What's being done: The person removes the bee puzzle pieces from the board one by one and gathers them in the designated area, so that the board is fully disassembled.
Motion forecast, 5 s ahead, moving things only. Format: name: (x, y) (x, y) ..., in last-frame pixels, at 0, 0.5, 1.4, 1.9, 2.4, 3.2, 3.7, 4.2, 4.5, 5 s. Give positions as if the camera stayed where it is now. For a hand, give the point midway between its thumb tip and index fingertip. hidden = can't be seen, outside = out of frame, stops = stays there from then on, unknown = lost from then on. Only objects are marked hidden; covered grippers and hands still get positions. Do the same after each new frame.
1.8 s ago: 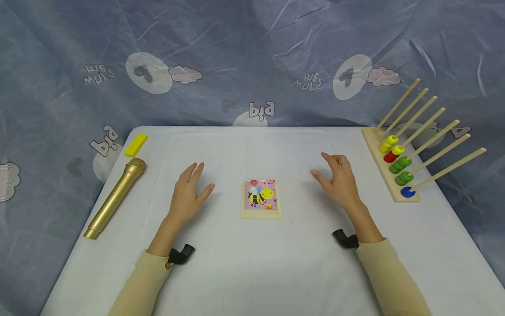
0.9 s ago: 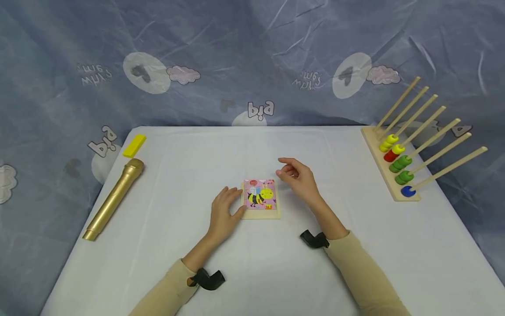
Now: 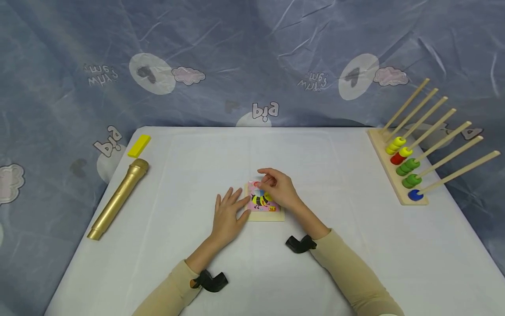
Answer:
pink corner puzzle piece with red patch: (252, 186) (252, 186) (252, 185) (252, 187) (252, 185) (291, 156) (305, 156) (302, 163) stops
right hand: (264, 178) (262, 183) (262, 186) (261, 186) (261, 184) (301, 155) (314, 154) (313, 161) (313, 161) (316, 158)

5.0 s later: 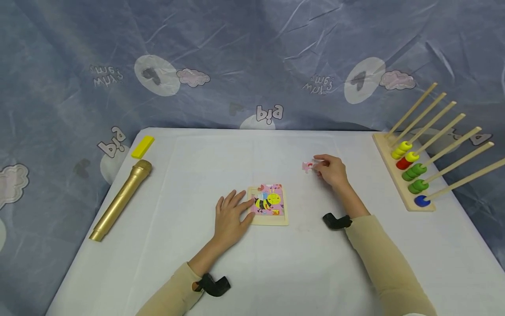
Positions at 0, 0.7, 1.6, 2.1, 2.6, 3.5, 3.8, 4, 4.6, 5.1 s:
pink edge puzzle piece: (266, 187) (266, 187) (266, 187) (266, 187) (266, 187) (267, 187) (267, 190) (267, 189) (271, 180) (312, 161)
right hand: (321, 161) (297, 168) (276, 183) (275, 186) (275, 189) (276, 188) (277, 189) (277, 188) (283, 178) (323, 159)

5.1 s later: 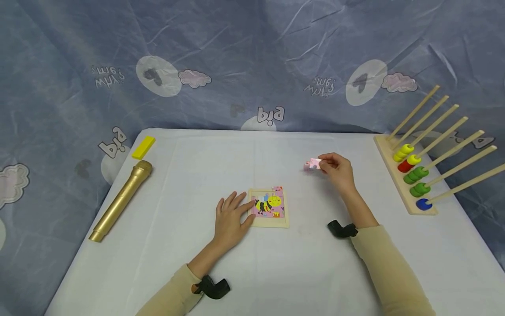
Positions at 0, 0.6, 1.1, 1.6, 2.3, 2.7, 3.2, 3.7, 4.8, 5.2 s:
right hand: (324, 161) (333, 164) (331, 164) (333, 164) (318, 161) (298, 171) (288, 181) (287, 185) (285, 192) (285, 190)

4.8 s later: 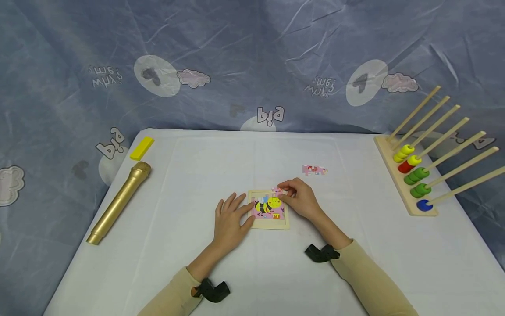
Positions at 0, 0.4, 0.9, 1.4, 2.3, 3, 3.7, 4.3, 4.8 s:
pink corner puzzle piece with yellow tab: (278, 191) (278, 191) (277, 192) (286, 182) (335, 163) (332, 169) stops
right hand: (285, 193) (285, 191) (285, 189) (295, 178) (345, 158) (343, 165) stops

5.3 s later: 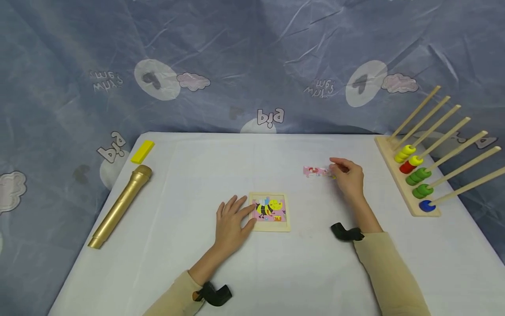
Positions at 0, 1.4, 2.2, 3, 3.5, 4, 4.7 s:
puzzle piece with bee tail: (259, 206) (259, 206) (259, 205) (259, 206) (259, 205) (266, 193) (308, 174)
right hand: (337, 163) (265, 200) (265, 205) (266, 204) (266, 203) (274, 190) (317, 171)

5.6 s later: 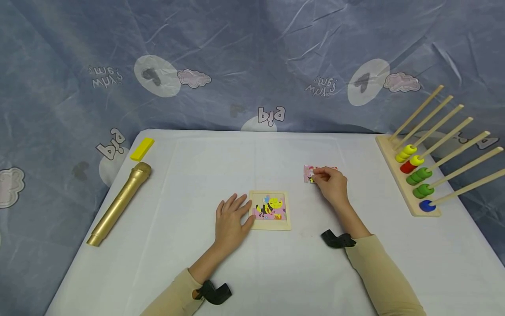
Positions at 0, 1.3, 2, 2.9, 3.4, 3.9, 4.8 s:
right hand: (320, 174) (319, 177) (323, 173) (280, 192) (275, 200) (275, 203) (275, 204)

